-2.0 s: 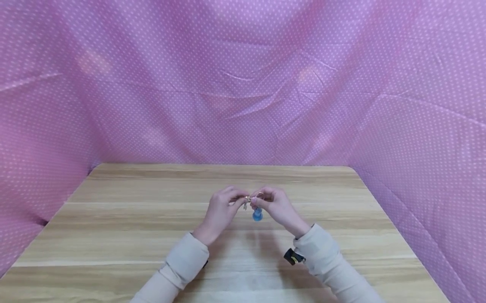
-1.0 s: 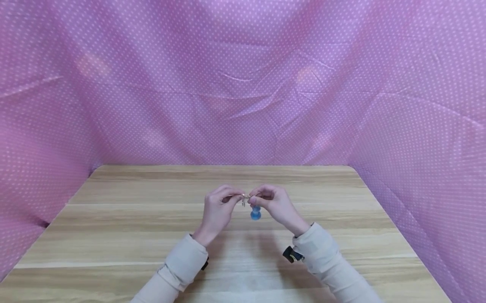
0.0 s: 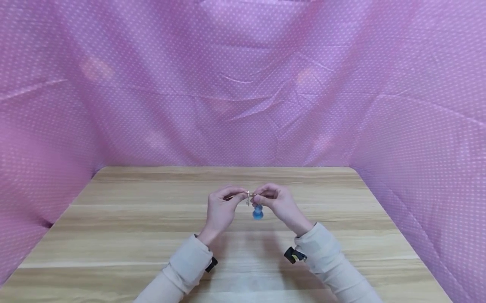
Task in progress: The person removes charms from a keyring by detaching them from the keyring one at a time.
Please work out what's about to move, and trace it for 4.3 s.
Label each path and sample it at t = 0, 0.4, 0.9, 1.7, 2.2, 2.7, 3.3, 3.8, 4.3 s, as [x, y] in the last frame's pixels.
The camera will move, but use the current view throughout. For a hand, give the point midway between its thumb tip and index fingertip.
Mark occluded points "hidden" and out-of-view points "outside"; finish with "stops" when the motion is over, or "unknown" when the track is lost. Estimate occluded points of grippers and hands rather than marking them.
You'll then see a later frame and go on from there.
left hand: [244, 192] [243, 192] [243, 194] [244, 200] [242, 200] [245, 199] [246, 192] [239, 183] unknown

